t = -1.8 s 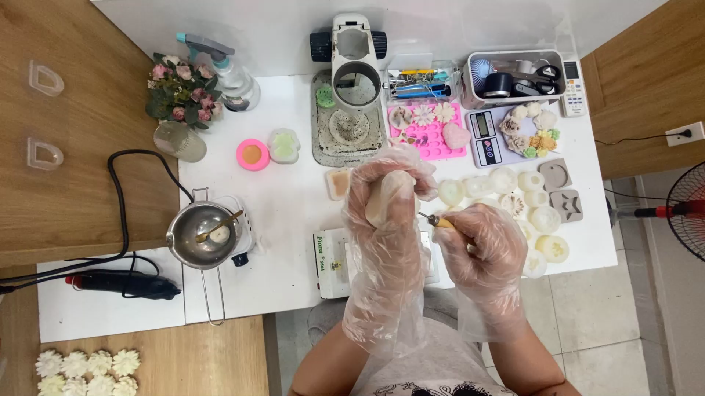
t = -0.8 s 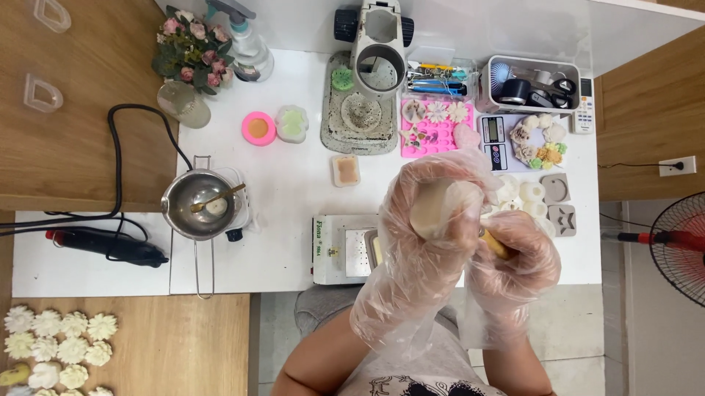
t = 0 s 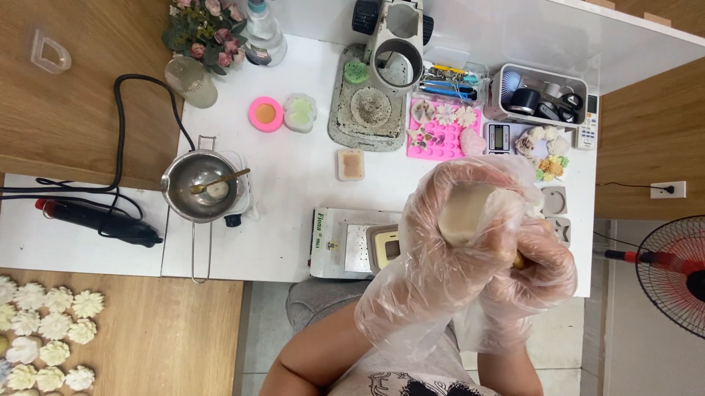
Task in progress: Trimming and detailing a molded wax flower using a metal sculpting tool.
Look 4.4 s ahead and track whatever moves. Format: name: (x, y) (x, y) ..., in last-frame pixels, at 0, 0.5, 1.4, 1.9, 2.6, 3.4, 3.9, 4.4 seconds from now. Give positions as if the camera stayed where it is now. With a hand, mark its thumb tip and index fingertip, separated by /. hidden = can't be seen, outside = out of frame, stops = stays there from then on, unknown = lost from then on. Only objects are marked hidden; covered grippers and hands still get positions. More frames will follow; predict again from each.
white molded wax flower: (465, 213) (467, 214) (423, 166) (413, 167) (408, 166) (410, 166) (414, 168) (416, 170)
wooden-handled metal sculpting awl: (518, 261) (499, 243) (465, 210) (458, 207) (457, 204) (457, 203) (458, 203) (462, 207)
left hand: (512, 220)/(494, 202) (517, 222)/(502, 197) (414, 144)/(431, 143) (402, 149)/(417, 143) (392, 150)/(413, 133) (397, 146)/(414, 140) (403, 148)/(419, 137) (403, 152)/(417, 145)
right hand: (490, 234)/(502, 245) (501, 239)/(501, 241) (468, 228)/(488, 221) (458, 222)/(477, 216) (456, 214)/(476, 216) stops

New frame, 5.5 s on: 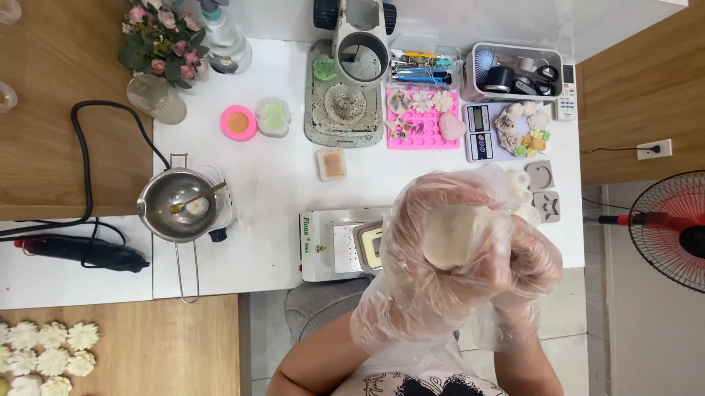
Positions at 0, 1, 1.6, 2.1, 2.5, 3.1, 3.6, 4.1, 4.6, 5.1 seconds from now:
white molded wax flower: (451, 236) (438, 223) (439, 223) (433, 223) (436, 220) (401, 181) (396, 180) (392, 178) (391, 177) (398, 194)
wooden-handled metal sculpting awl: hidden hidden hidden hidden (502, 254) (451, 224) (449, 220) (444, 210) (434, 205) (438, 221)
left hand: (500, 242)/(471, 208) (491, 235)/(465, 206) (493, 231)/(466, 199) (484, 228)/(461, 199) (484, 225)/(461, 205) (380, 158)/(406, 154) (373, 156)/(402, 155) (365, 161)/(397, 155) (367, 162)/(391, 155) (419, 179)/(420, 173)
right hand: (473, 245)/(498, 227) (483, 235)/(485, 233) (482, 235)/(490, 232) (477, 247)/(497, 241) (477, 247)/(497, 248) (449, 238)/(475, 230) (444, 232)/(467, 219) (442, 221)/(452, 207) (437, 212)/(455, 218) (440, 232)/(461, 222)

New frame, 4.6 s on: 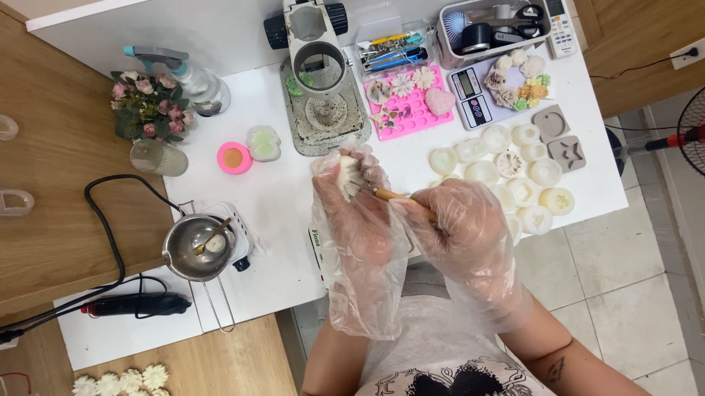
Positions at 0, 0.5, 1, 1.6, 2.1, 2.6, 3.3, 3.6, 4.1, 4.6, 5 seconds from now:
white molded wax flower: (350, 177) (343, 198) (397, 261) (366, 207) (371, 183) (371, 181) (372, 176) (373, 174) (373, 174) (371, 175) (337, 166)
wooden-handled metal sculpting awl: (391, 197) (401, 211) (417, 215) (435, 220) (408, 203) (403, 200) (395, 190) (395, 186) (402, 190) (408, 195) (462, 234)
left hand: (320, 169)/(346, 154) (357, 179)/(361, 171) (443, 285)/(408, 216) (380, 186)/(392, 180) (345, 167)/(376, 155) (338, 170)/(378, 152) (365, 156)/(386, 156) (374, 148)/(389, 153) (368, 149)/(381, 145) (362, 150)/(374, 149) (310, 143)/(331, 132)
right hand: (396, 202)/(414, 205) (408, 220)/(420, 207) (450, 224)/(453, 222) (436, 223)/(434, 212) (422, 219)/(438, 209) (411, 211)/(430, 203) (404, 206)/(419, 198) (406, 197)/(411, 185) (412, 203)/(419, 189) (418, 210)/(426, 195) (496, 253)/(507, 232)

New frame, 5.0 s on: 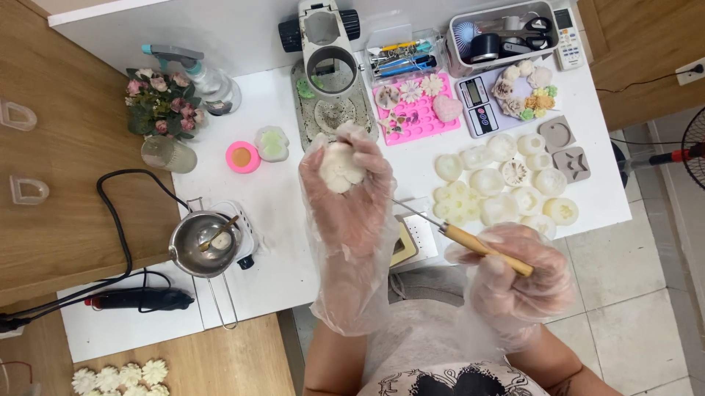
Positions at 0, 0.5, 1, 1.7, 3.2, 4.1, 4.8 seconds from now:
white molded wax flower: (342, 167) (364, 170) (388, 170) (403, 176) (408, 203) (426, 201) (422, 201)
wooden-handled metal sculpting awl: (463, 238) (546, 213) (536, 239) (484, 233) (505, 271) (511, 267) (512, 251)
left hand: (317, 144)/(337, 134) (337, 143)/(370, 137) (355, 146)/(400, 133) (371, 148)/(420, 146) (446, 186)/(401, 158) (439, 192)/(428, 152) (448, 200)/(430, 153)
right hand: (495, 258)/(507, 238) (584, 242)/(578, 235) (583, 257)/(577, 244) (504, 252)/(505, 238) (538, 308)/(552, 280) (524, 275)/(524, 271) (535, 283)/(518, 262)

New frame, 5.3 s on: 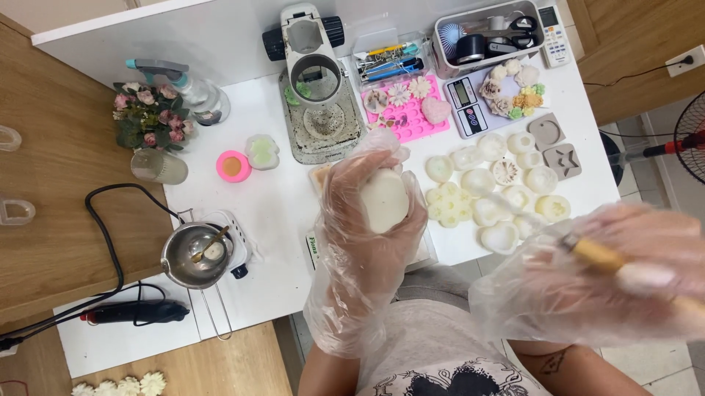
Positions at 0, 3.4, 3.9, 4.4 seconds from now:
white molded wax flower: (384, 200) hidden hidden (344, 277)
wooden-handled metal sculpting awl: (600, 256) (383, 84) stops
right hand: (582, 278)/(568, 257) (390, 80)/(384, 80) (388, 86)/(390, 85) (386, 91)/(384, 88)

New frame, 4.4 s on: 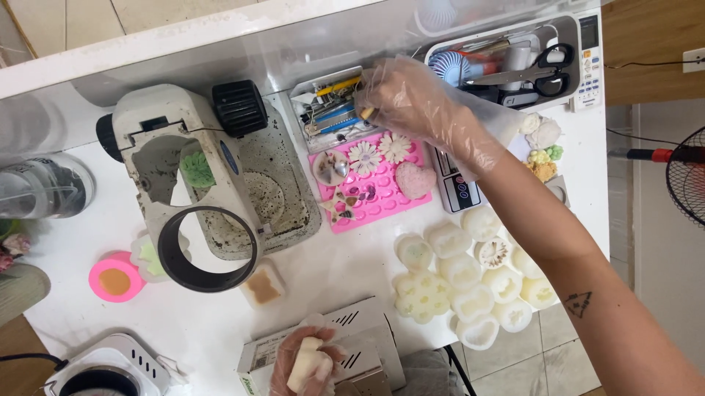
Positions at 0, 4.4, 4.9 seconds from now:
wooden-handled metal sculpting awl: (368, 112) (347, 96) (345, 101)
right hand: (367, 116)/(365, 113) (348, 102)/(344, 86) (351, 101)/(348, 95)

